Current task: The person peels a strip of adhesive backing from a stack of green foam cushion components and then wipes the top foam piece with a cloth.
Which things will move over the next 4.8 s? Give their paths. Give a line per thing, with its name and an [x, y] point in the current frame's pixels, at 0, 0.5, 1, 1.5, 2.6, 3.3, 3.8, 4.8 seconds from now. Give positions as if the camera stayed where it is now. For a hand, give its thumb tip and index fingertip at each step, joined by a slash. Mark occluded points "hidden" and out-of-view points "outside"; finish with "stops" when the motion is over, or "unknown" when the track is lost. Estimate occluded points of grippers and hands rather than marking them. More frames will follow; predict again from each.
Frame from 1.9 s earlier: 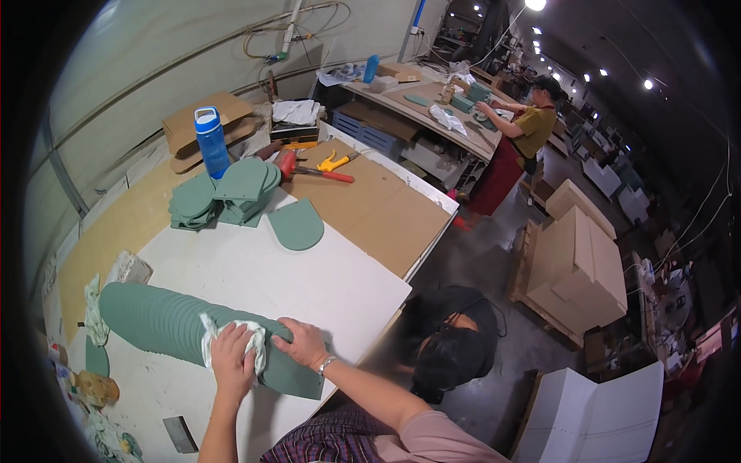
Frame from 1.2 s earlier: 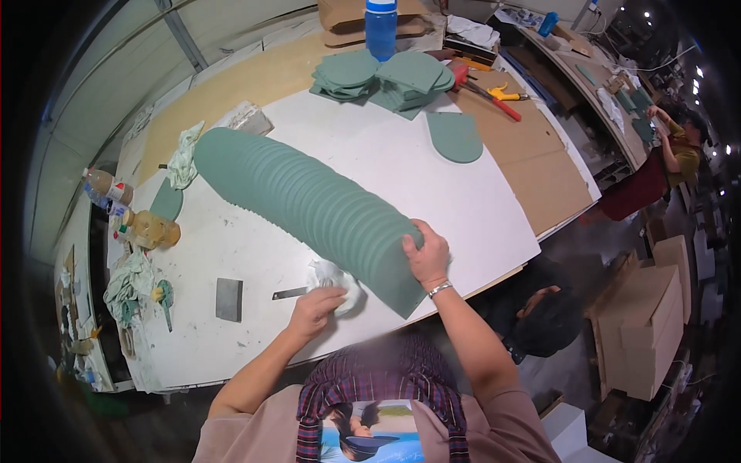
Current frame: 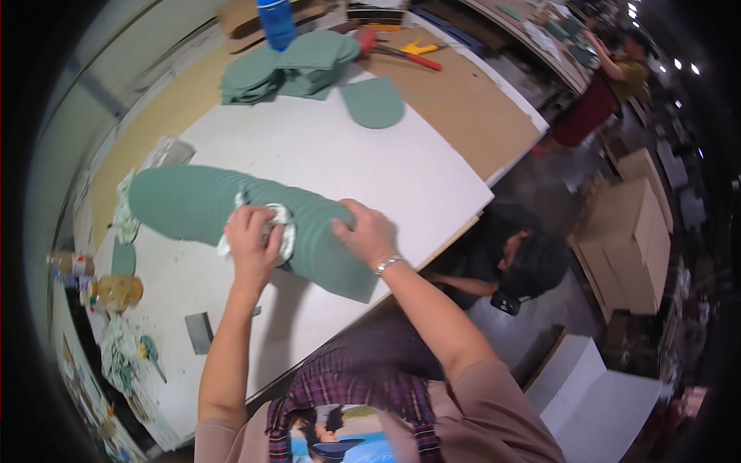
long fanned stack of green foam pieces: [255, 220] [280, 225] [282, 220] [277, 226] [279, 223] [276, 223] [282, 224] [237, 215]
white wiping cloth: [261, 229] [258, 218] [243, 212] [237, 210] [240, 210] [240, 210] [247, 212] [268, 226]
left hand: [279, 229]/[273, 215] [270, 209]/[268, 204] [249, 198]/[248, 193] [241, 198]/[240, 193] [240, 203]/[238, 196] [240, 202]/[238, 197] [248, 203]/[246, 199] [304, 205]/[293, 203]
right hand: [332, 220]/[346, 205] [325, 212]/[342, 207] [314, 208]/[331, 208] [309, 211]/[326, 207] [309, 213]/[326, 210] [309, 212]/[326, 211] [315, 215]/[331, 212] [358, 195]/[359, 189]

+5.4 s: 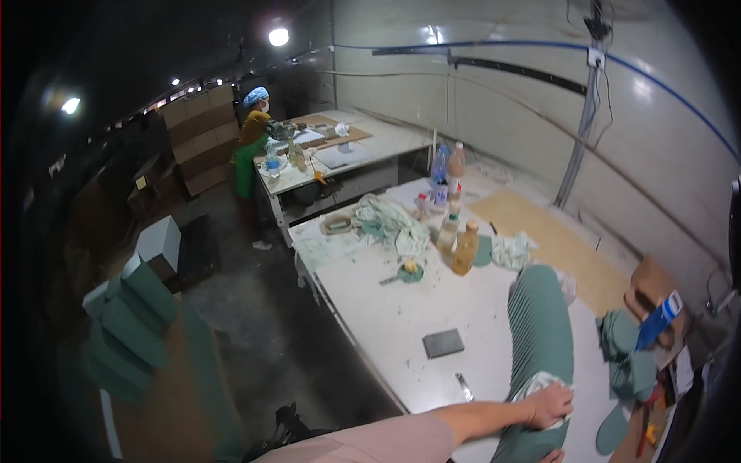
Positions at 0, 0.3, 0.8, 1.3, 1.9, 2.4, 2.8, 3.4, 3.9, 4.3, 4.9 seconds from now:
long fanned stack of green foam pieces: [541, 353] [536, 352] [551, 391] [538, 441] [546, 407] [551, 366] [546, 366] [545, 365] [545, 369] [545, 372] [545, 377]
white wiping cloth: [540, 394] [531, 372] [560, 385] [562, 385] [565, 385] [556, 394] [477, 380] [467, 363] [490, 357] [491, 357] [487, 362]
left hand: [559, 419]/[564, 410] [540, 401]/[542, 396] [551, 427]/[570, 421] [565, 427]/[578, 421] [560, 431]/[573, 424] [556, 439]/[571, 434] [473, 408]/[484, 407] [462, 391]/[473, 392] [495, 386]/[512, 381] [498, 387]/[503, 382] [489, 390]/[493, 386]
right hand: [558, 445]/[555, 447] [532, 432]/[538, 436] [559, 433]/[555, 438] outside [282, 447]/[275, 442] outside [486, 458]/outside [487, 461]/outside unknown

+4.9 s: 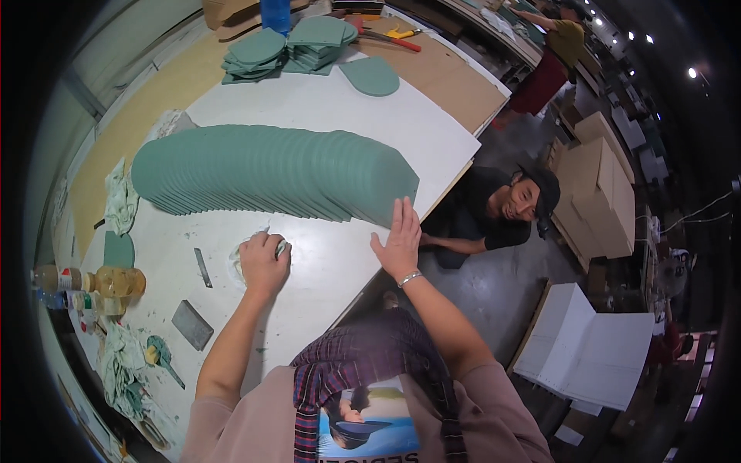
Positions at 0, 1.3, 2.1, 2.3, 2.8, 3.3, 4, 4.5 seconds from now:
white wiping cloth: [252, 255] [273, 227] [287, 268] [285, 267] [281, 274] [282, 277] [281, 276] [290, 240]
left hand: [288, 248]/[282, 242] [323, 220]/[321, 191] [323, 272]/[320, 265] [318, 271]/[317, 263] [316, 276]/[313, 265] [317, 273]/[313, 265] [318, 271]/[312, 263] [320, 229]/[307, 192]

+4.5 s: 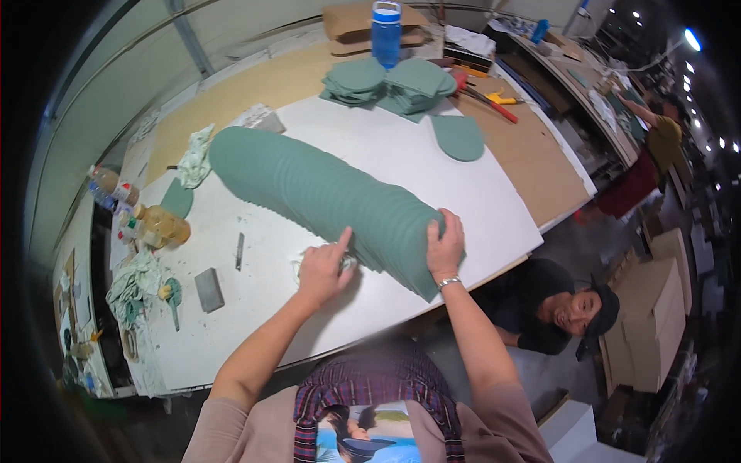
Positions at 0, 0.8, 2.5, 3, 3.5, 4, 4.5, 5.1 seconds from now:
long fanned stack of green foam pieces: [328, 199] [346, 204] [345, 205] [342, 206] [342, 206] [334, 203] [330, 200] [339, 206]
white wiping cloth: [318, 265] [304, 287] [303, 290] [301, 290] [300, 290] [305, 291] [323, 271] [324, 267]
left hand: [350, 267]/[348, 231] [332, 292]/[332, 279] [335, 294]/[335, 280] unknown
right hand: [432, 223]/[441, 211] [417, 219]/[429, 210] [423, 220]/[433, 210] [423, 219]/[433, 210] [423, 221]/[432, 211] [428, 222]/[436, 212] [426, 226]/[434, 214] [393, 233]/[400, 203]

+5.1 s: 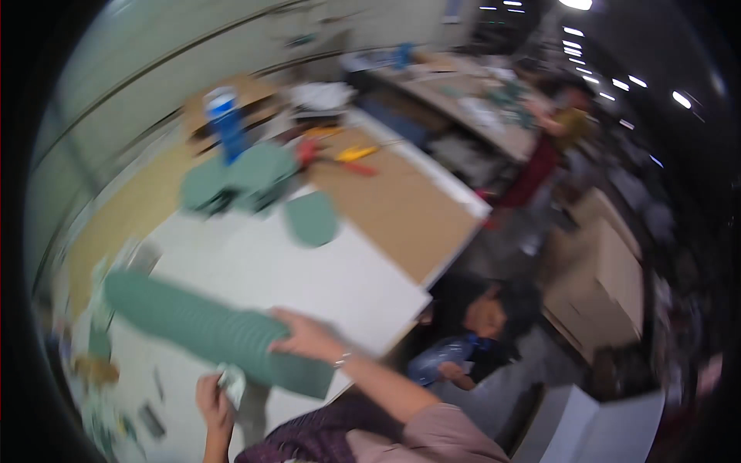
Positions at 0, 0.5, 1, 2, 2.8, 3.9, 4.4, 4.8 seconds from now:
white wiping cloth: [229, 385] [234, 363] [257, 378] [205, 351] [212, 361] [211, 336] [225, 352] [211, 402]
left hand: [224, 388]/[221, 376] [236, 357]/[231, 350] [249, 390]/[259, 379] [209, 365]/[213, 359] [213, 368]/[213, 357] [220, 329]/[209, 327] [243, 366]/[249, 356] [213, 401]/[202, 389]
right hand: [272, 346]/[275, 310] [284, 350]/[271, 297] [294, 352]/[280, 305] [287, 341]/[287, 309] [289, 330]/[287, 316] stops

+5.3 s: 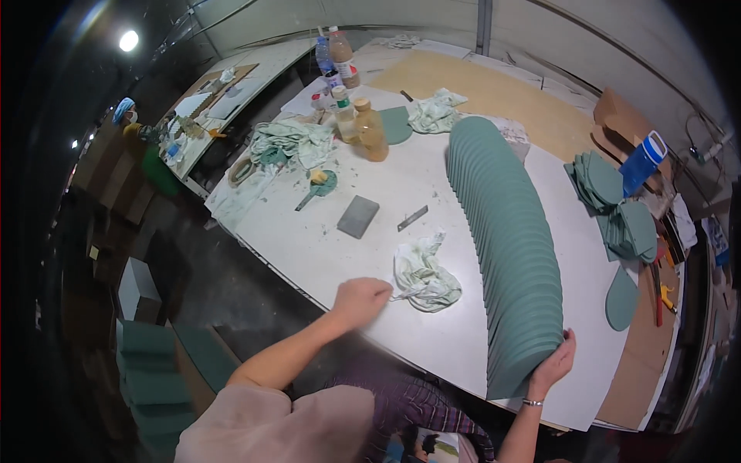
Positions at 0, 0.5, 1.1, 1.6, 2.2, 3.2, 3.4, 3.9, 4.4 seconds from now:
long fanned stack of green foam pieces: [513, 243] [525, 251] [508, 256] [525, 271] [533, 283] stops
small green-coated spatula: [307, 199] [316, 198] [289, 189] [534, 296] [550, 297] [556, 306] [557, 305] [560, 304] [560, 321]
left hand: [391, 295]/[392, 289] [312, 204]/[310, 202] [288, 194]/[287, 196] [519, 284]/[514, 284] [536, 286]/[530, 281] [542, 294]/[539, 287] [544, 292]/[542, 286] [546, 288]/[545, 283] [546, 307]/[545, 302]
right hand: [567, 340]/[570, 329] [577, 359]/[564, 357] [557, 348]/[550, 349] [550, 347]/[552, 345] stops

